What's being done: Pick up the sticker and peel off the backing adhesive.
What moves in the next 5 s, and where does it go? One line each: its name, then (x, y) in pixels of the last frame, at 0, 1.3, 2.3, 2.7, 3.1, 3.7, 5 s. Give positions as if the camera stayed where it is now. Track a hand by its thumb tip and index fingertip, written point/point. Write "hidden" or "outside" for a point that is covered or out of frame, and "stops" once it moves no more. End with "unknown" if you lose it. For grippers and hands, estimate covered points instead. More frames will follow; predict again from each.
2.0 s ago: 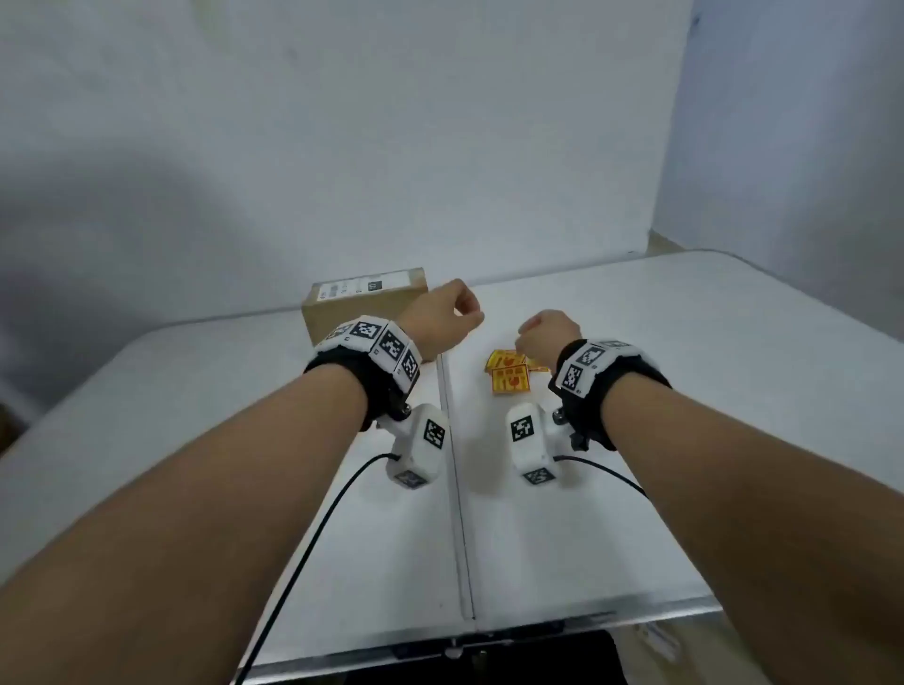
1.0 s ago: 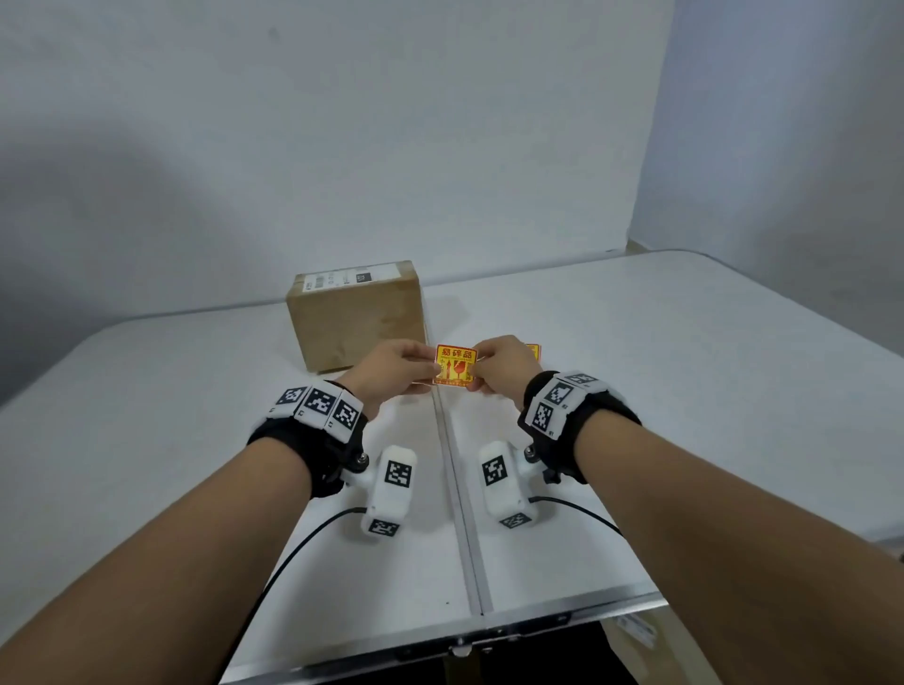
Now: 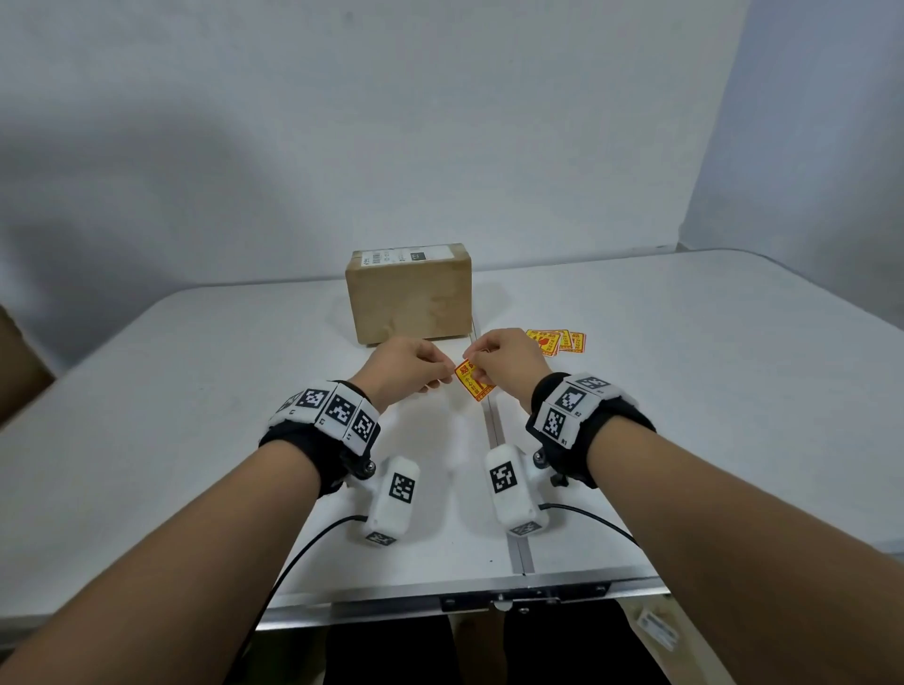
yellow and red fragile sticker: (473, 380) (452, 352) (447, 367) (444, 372) (447, 361) (450, 347) (450, 343)
left hand: (453, 363)/(453, 371) (449, 343)/(452, 352) (443, 350)/(446, 360) (441, 351)/(447, 362) (446, 343)/(448, 358) (449, 342)/(453, 345) (446, 336)/(449, 341)
right hand: (476, 350)/(467, 356) (459, 345)/(450, 345) (453, 355)/(450, 360) (449, 355)/(447, 357) (450, 348)/(447, 351) (460, 341)/(448, 344) (458, 334)/(447, 335)

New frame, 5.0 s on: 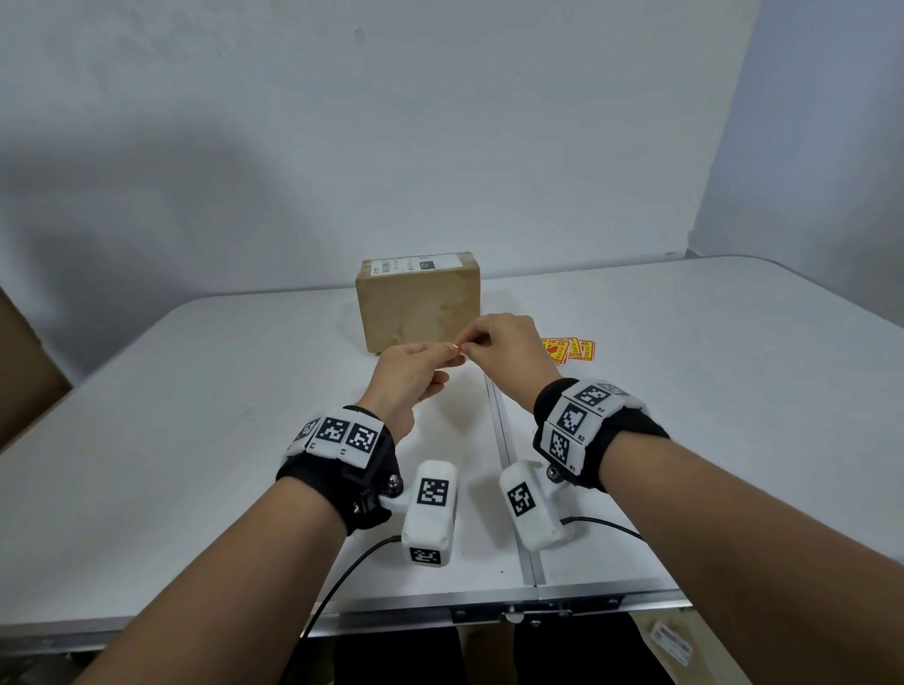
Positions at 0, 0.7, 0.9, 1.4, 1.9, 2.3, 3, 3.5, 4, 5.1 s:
yellow and red fragile sticker: (459, 352) (453, 375) (453, 381) (463, 367) (467, 361) (474, 365) (474, 369) (471, 358) (482, 360) (482, 341)
white sticker backing paper: hidden hidden hidden hidden (460, 355) (467, 361) (466, 364) (466, 357) (472, 355) (449, 337)
left hand: (455, 344)/(458, 350) (455, 356)/(456, 365) (453, 358)/(452, 369) (457, 364)/(465, 368) (463, 357)/(462, 364) (468, 359)/(463, 362) (470, 345)/(477, 358) (463, 337)/(466, 348) (471, 335)/(469, 347) (429, 327)/(431, 334)
right hand: (467, 343)/(456, 344) (454, 351)/(455, 358) (459, 356)/(457, 363) (475, 358)/(466, 364) (477, 356)/(469, 363) (464, 336)/(468, 363) (473, 345)/(467, 355) (479, 348)/(468, 353) (470, 316)/(462, 351) (502, 330)/(495, 341)

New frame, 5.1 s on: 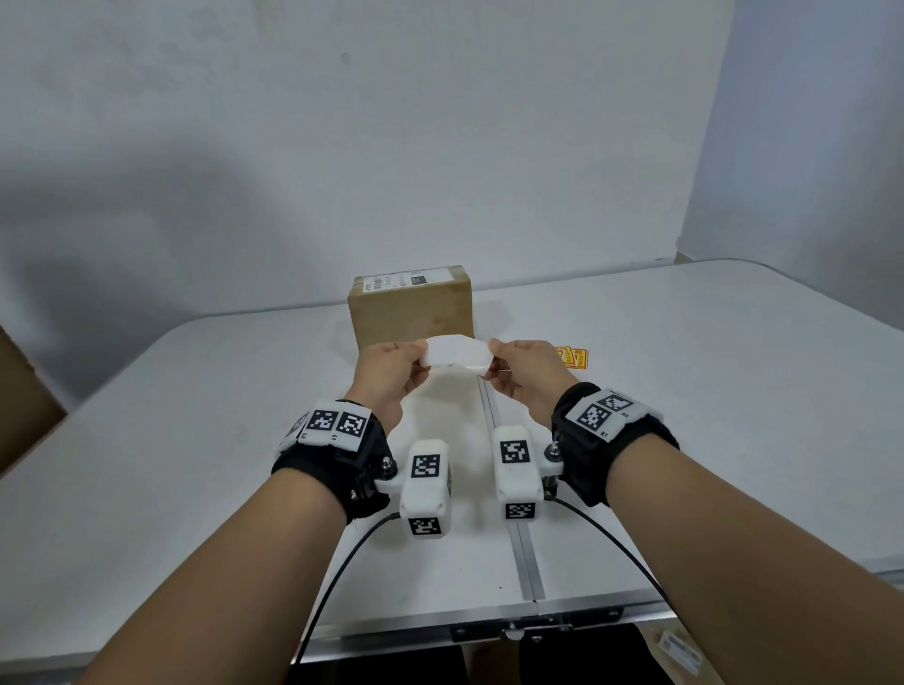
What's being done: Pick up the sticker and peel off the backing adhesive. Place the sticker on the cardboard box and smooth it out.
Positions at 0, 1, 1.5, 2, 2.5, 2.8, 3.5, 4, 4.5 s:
yellow and red fragile sticker: (475, 354) (551, 357) (518, 353) (437, 332) (425, 324) (421, 298) (409, 322) stops
white sticker backing paper: (441, 352) (520, 379) (520, 379) hidden hidden hidden hidden hidden hidden
left hand: (422, 343)/(424, 349) (537, 348)/(534, 332) (508, 345)/(499, 340) (428, 337)/(424, 339) (410, 328)/(404, 324) (373, 288)/(389, 266) (378, 303)/(396, 287) (397, 312)/(396, 291) (392, 308)/(396, 292)
right hand: (494, 342)/(487, 354) (577, 352)/(571, 340) (527, 337)/(524, 329) (461, 332)/(452, 319) (439, 312)/(437, 309) (435, 289)/(434, 285) (418, 311)/(418, 311) stops

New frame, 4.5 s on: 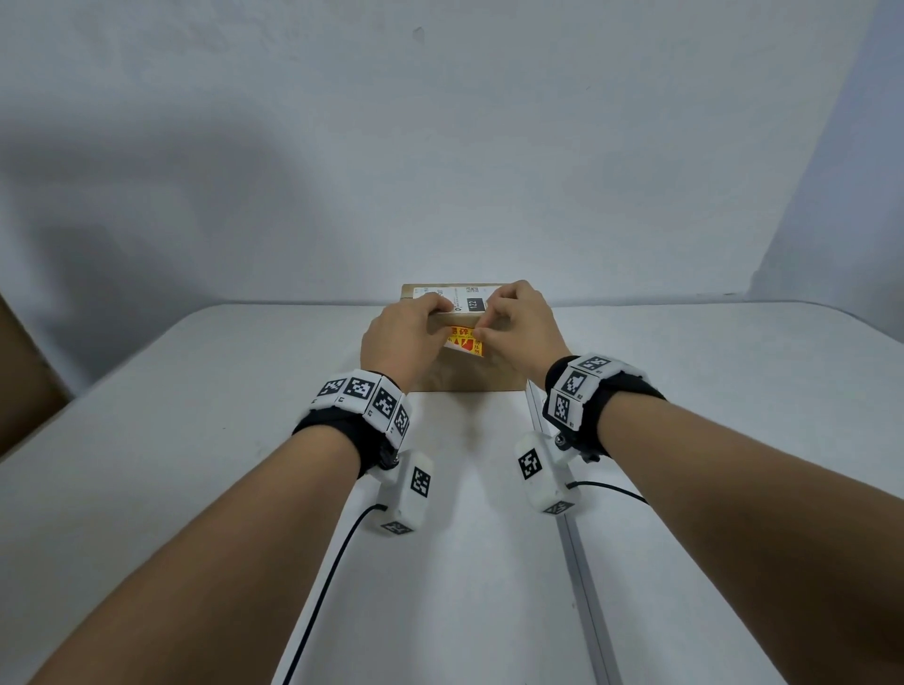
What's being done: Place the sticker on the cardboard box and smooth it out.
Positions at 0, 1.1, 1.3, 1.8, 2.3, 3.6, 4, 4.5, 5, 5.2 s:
left hand: (444, 326)/(449, 308) (447, 325)/(449, 308) (450, 327)/(451, 309) (438, 327)/(450, 309) (446, 328)/(451, 308) (450, 320)/(450, 308) (473, 318)/(450, 309) (450, 317)/(451, 308) stops
right hand: (477, 333)/(476, 331) (482, 327)/(480, 327) (487, 325)/(487, 327) (487, 329)/(483, 331) (481, 326)/(481, 329) (471, 321)/(473, 300) (482, 319)/(475, 303) (478, 319)/(473, 299) (474, 339)/(475, 307) (473, 344)/(476, 307)

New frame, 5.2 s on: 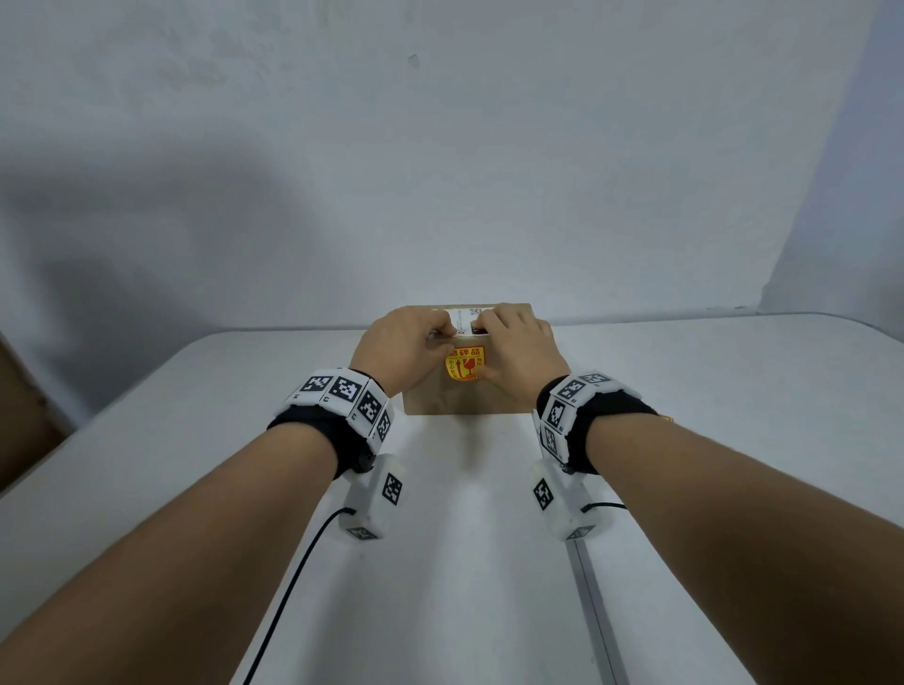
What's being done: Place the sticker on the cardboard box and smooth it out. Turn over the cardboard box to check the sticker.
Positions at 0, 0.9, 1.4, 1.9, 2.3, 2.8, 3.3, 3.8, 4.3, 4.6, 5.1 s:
yellow and red fragile sticker: (465, 363) (464, 361) (464, 361) (464, 361) (464, 361) (464, 361) (464, 361) (464, 361) (472, 360) (461, 328) (460, 338)
small cardboard box: (468, 360) (468, 360) (468, 360) (468, 360) (468, 360) (468, 360) (468, 360) (469, 357) (472, 358) (465, 366) (468, 381)
left hand: (449, 341)/(450, 332) (475, 381)/(452, 331) (458, 380)/(452, 334) (447, 345)/(452, 330) (461, 354)/(451, 335) (464, 340)/(450, 336) (458, 341)/(453, 334) (415, 354)/(442, 310) (419, 354)/(409, 323) (426, 349)/(408, 323) (463, 395)/(446, 347)
right hand: (477, 369)/(479, 330) (480, 372)/(478, 329) (486, 363)/(478, 326) (484, 362)/(478, 327) (474, 352)/(476, 325) (480, 338)/(474, 325) (487, 344)/(475, 325) (516, 346)/(489, 302) (552, 365)/(539, 366) (542, 337)/(542, 313) (525, 336)/(522, 328)

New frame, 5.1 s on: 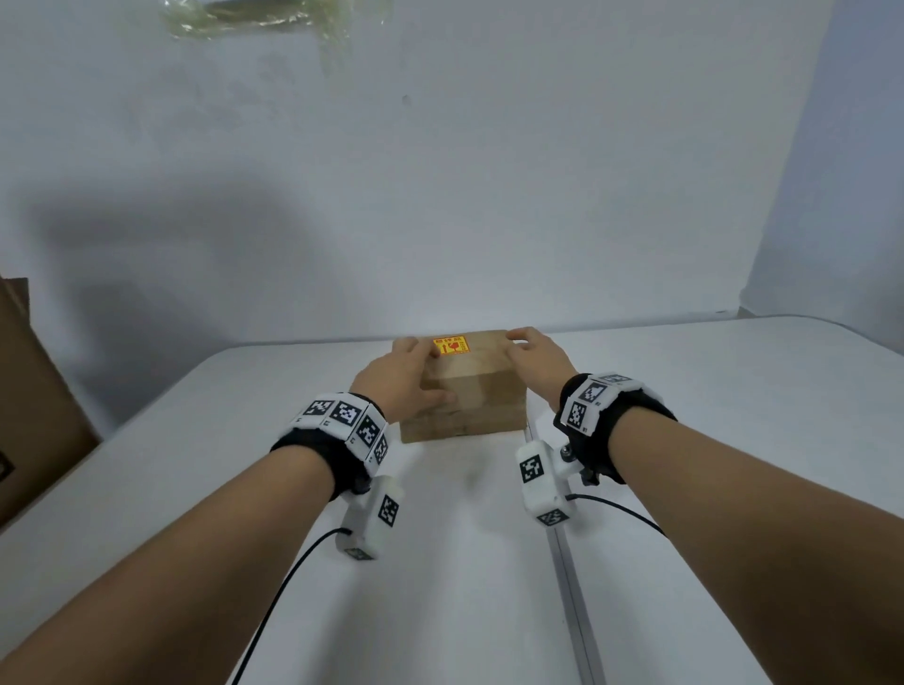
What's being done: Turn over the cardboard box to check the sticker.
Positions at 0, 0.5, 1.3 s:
yellow and red fragile sticker: (451, 345) (455, 325) (457, 315)
small cardboard box: (460, 384) (466, 363) (463, 349)
left hand: (453, 395)/(438, 353) (474, 371)/(456, 329) (442, 367)/(433, 317)
right hand: (508, 341)/(507, 335) (502, 327)/(503, 322) (485, 317)/(490, 307)

